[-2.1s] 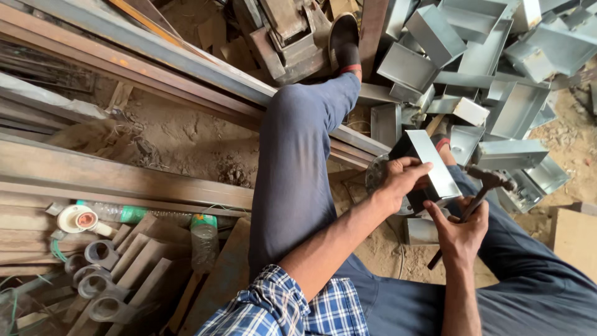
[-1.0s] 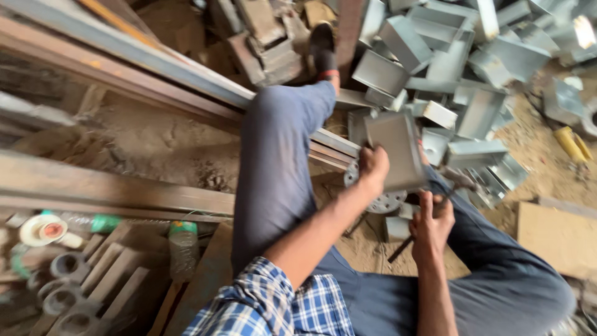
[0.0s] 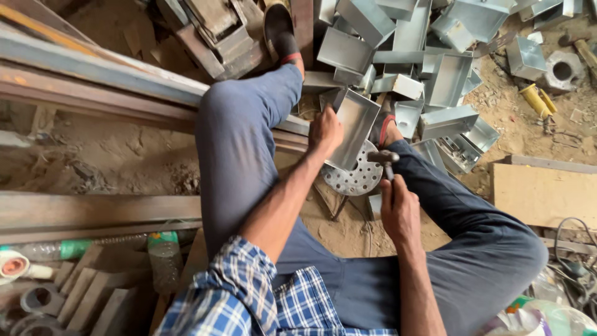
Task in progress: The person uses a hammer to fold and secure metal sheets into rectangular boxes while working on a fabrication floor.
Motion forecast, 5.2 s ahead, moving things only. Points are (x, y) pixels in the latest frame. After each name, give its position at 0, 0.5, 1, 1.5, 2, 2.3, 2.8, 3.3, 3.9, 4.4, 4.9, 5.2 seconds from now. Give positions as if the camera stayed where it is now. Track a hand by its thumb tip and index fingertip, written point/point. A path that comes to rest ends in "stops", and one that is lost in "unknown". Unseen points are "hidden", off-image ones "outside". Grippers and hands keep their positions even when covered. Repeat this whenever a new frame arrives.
galvanized sheet-metal box: (351, 129) (354, 135) (359, 143) (360, 142) (360, 142) (360, 142) (359, 142) (360, 140) (361, 141) (366, 137) (358, 134) (352, 142)
ball-peen hammer: (389, 175) (367, 177) (371, 172) (369, 177) (368, 175) (371, 170) (367, 173) (367, 176) (375, 172) (364, 176) (382, 173) (398, 175)
left hand: (338, 122)/(333, 116) (335, 144)/(324, 128) (337, 152)/(333, 132) (338, 150)/(334, 133) (338, 149)/(335, 134) (338, 150)/(335, 135) (336, 151)/(333, 134) (341, 154)/(336, 132) (338, 148)/(336, 131) (345, 142)/(342, 125) (341, 125)/(338, 119) (339, 134)/(335, 132)
right hand: (383, 180)/(390, 187) (370, 184)/(377, 191) (368, 180)/(377, 190) (366, 182)/(373, 190) (367, 182)/(372, 192) (369, 181)/(371, 187) (367, 182)/(371, 189) (365, 185)/(372, 189) (371, 181)/(377, 191) (363, 180)/(369, 187) (377, 180)/(379, 190) (394, 178)/(393, 186)

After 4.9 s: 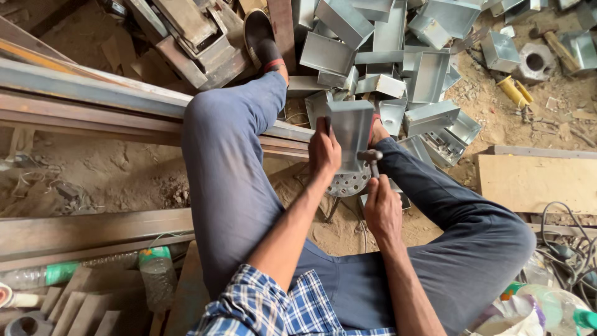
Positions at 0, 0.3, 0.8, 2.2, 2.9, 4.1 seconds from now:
galvanized sheet-metal box: (349, 135) (344, 143) (340, 143) (335, 145) (332, 151) (372, 138)
ball-peen hammer: (375, 173) (391, 174) (380, 174) (403, 166) (383, 165) (398, 176)
left hand: (332, 127)/(329, 122) (330, 136)/(326, 134) (328, 131)/(326, 131) (349, 164)/(325, 123) (346, 168)/(319, 131) (377, 173)/(353, 116)
right hand: (371, 180)/(373, 190) (388, 178)/(387, 185) (375, 183)/(381, 190) (405, 171)/(403, 172) (383, 166)/(384, 176) (398, 160)/(392, 161)

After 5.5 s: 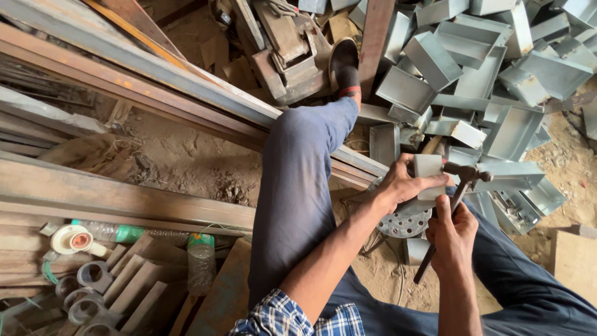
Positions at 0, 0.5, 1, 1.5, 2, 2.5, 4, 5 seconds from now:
ball-peen hammer: (450, 210) (457, 205) (479, 201) (483, 229) (510, 225) (472, 248) (452, 211) (460, 213)
left hand: (446, 182)/(422, 163) (458, 177)/(423, 156) (458, 177)/(420, 155) (458, 178)/(424, 155) (455, 177)/(420, 154) (453, 187)/(416, 155) (455, 181)/(423, 161) (452, 178)/(429, 162)
right hand: (443, 197)/(439, 206) (450, 186)/(449, 194) (484, 195)/(459, 196) (486, 226)/(496, 217) (506, 226)/(520, 218) (483, 233)/(473, 222) (444, 192)/(447, 186) (468, 217)/(464, 219)

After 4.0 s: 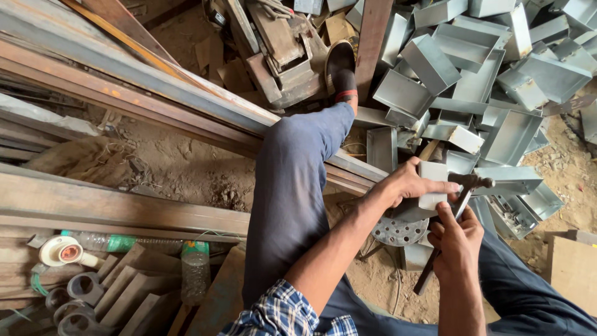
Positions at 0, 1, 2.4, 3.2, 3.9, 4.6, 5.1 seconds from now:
galvanized sheet-metal box: (429, 187) (425, 185) (415, 202) (434, 231) (417, 203) (418, 201) (409, 207)
ball-peen hammer: (451, 222) (460, 226) (461, 256) (477, 232) (443, 240) (456, 233) (421, 227)
left hand: (453, 191)/(421, 168) (451, 187)/(427, 170) (421, 193)/(421, 172) (432, 278)/(468, 199) (399, 225)/(449, 190) (401, 225)/(448, 189) (393, 234)/(442, 196)
right hand: (442, 203)/(445, 196) (468, 231)/(463, 232) (467, 239)/(458, 242) (453, 211)/(467, 219) (442, 234)/(445, 240) (452, 230)/(453, 239) (415, 228)/(422, 236)

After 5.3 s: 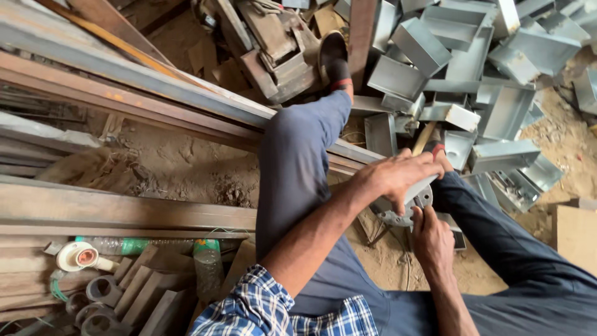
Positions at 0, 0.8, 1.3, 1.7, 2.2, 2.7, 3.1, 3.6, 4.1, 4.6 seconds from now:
galvanized sheet-metal box: (417, 187) (420, 199) (421, 199) (423, 197) (422, 198) (423, 198) (422, 200) (421, 198) hidden hidden
left hand: (399, 217)/(440, 174) (397, 223)/(442, 188) (417, 236)/(438, 185) (411, 219)/(434, 179) (415, 224)/(441, 173) (413, 222)/(440, 175) (410, 218)/(437, 176) (412, 219)/(436, 175) stops
right hand: (414, 211)/(422, 222) (408, 216)/(411, 218) (409, 226)/(413, 218) (406, 221)/(411, 211) (406, 221)/(406, 219) (405, 220)/(407, 217) (405, 221)/(405, 219) (405, 220)/(406, 219) (400, 219)/(401, 211) (402, 218)/(402, 218)

